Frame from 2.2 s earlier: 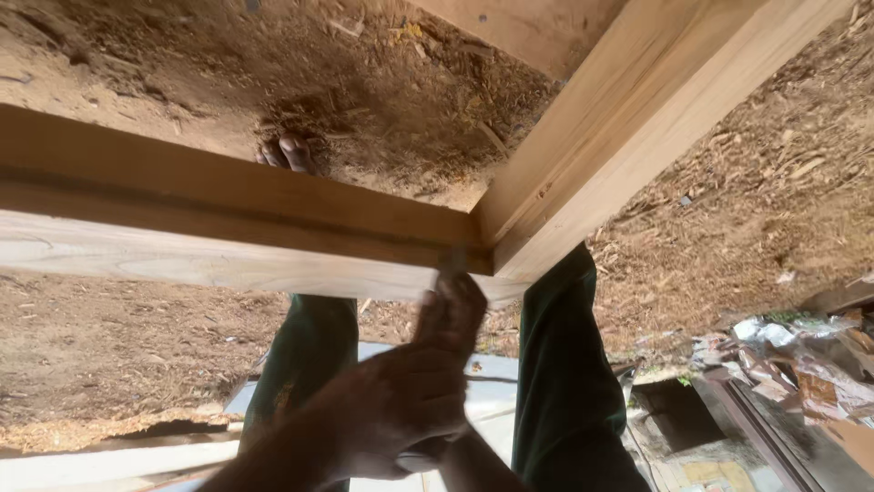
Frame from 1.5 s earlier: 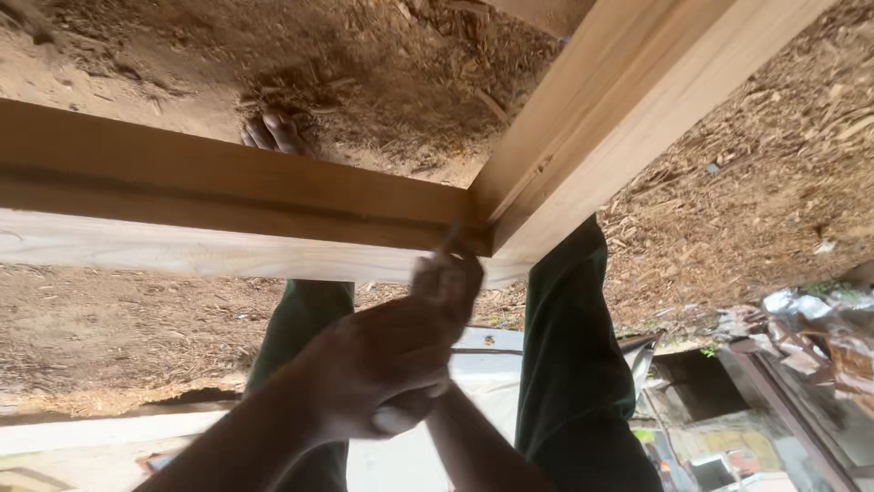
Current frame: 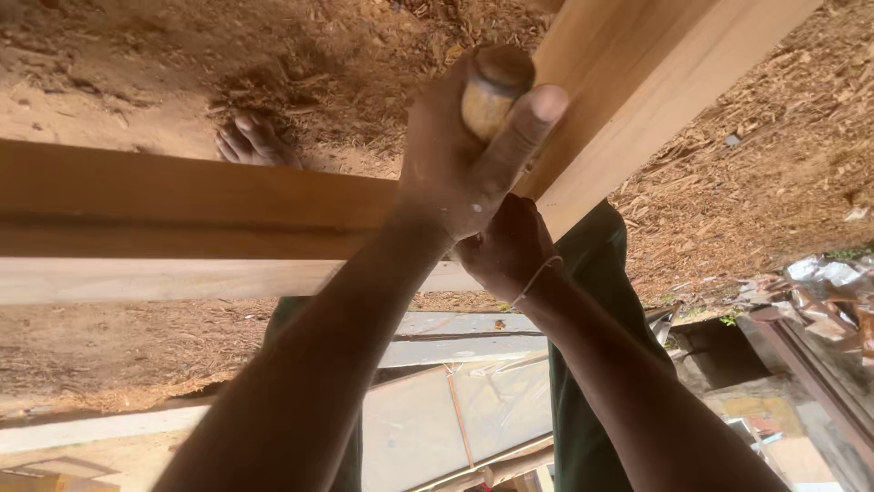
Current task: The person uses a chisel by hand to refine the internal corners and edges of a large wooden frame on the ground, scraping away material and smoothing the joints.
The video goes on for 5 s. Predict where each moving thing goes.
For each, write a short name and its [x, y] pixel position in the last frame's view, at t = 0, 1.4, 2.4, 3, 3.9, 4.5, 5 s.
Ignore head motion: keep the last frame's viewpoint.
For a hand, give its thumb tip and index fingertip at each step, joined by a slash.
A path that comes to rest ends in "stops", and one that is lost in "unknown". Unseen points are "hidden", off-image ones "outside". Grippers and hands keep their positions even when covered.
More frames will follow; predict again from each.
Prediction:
wide chisel with wooden handle: [481, 157] [472, 150] [476, 154] [483, 151] [435, 150] [335, 131] [386, 143]
left hand: [557, 116]/[533, 88] [529, 111]/[518, 90] [525, 83]/[517, 87] [556, 99]/[532, 94] [500, 80]/[494, 78] [392, 62]/[397, 53] [448, 55]/[430, 51]
right hand: [454, 225]/[455, 211] [438, 227]/[448, 230] [465, 222]/[480, 228] [441, 223]/[439, 213] [425, 226]/[427, 245] [352, 212]/[367, 240] [369, 214]/[375, 224]

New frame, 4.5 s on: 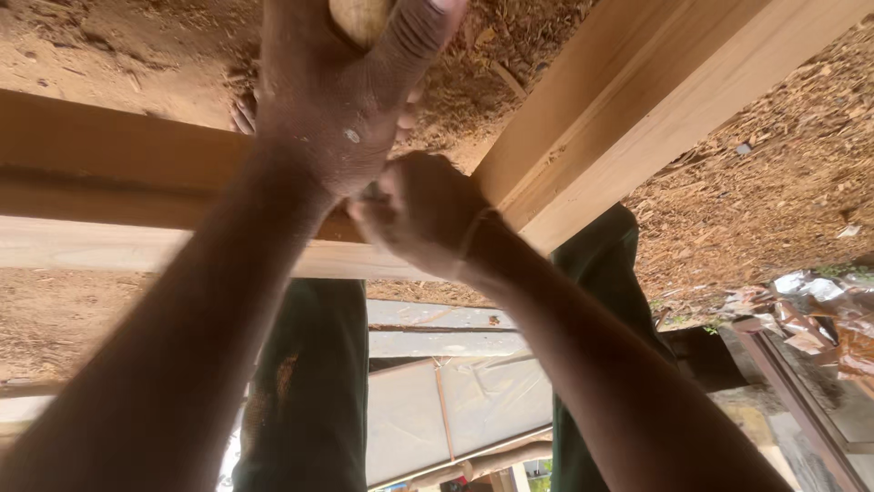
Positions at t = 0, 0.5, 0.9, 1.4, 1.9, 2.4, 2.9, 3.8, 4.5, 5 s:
wide chisel with wooden handle: [366, 109] [415, 125] [447, 146] [504, 159] [492, 149] [496, 145] [431, 136] [505, 342] [508, 340] [513, 338]
left hand: [443, 38]/[441, 31] [498, 35]/[471, 31] [507, 78]/[490, 91] [580, 115]/[546, 120] [585, 102]/[550, 115] [590, 99]/[553, 110] [490, 68]/[462, 82] [553, 447]/[549, 425] [555, 437]/[555, 421] [575, 392]/[560, 413]
right hand: [372, 196]/[384, 225] [389, 198]/[392, 209] [446, 214]/[466, 233] [487, 234]/[502, 248] [481, 230]/[502, 251] [474, 228]/[494, 252] [424, 209]/[447, 241] [484, 333]/[501, 299] [484, 330]/[500, 295] [493, 326]/[501, 284]

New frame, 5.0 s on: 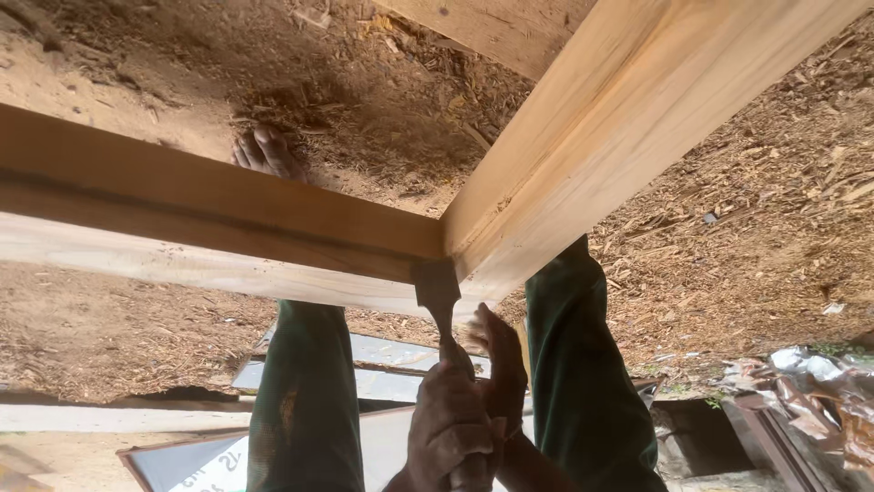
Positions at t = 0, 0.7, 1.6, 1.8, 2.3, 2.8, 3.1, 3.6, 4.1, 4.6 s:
wide chisel with wooden handle: [453, 366] [447, 361] [447, 359] [518, 336] [541, 351] [458, 334] [292, 239] [300, 231] [324, 245] [342, 299]
left hand: [508, 423]/[489, 441] [493, 451]/[485, 444] [489, 469]/[489, 448] [474, 394]/[458, 375] [434, 319]/[422, 249] [437, 359]/[452, 309] [306, 261]/[346, 230] [304, 252]/[348, 237] [337, 248]/[367, 231] [338, 319]/[355, 267]
right hand: [443, 357]/[453, 316] [440, 317]/[430, 341] [455, 304]/[444, 331] [518, 302]/[503, 331] [534, 333]/[525, 330] [491, 355]/[485, 323] [549, 324]/[557, 291] [547, 317]/[553, 287] [542, 311]/[548, 282] [499, 322]/[506, 286]

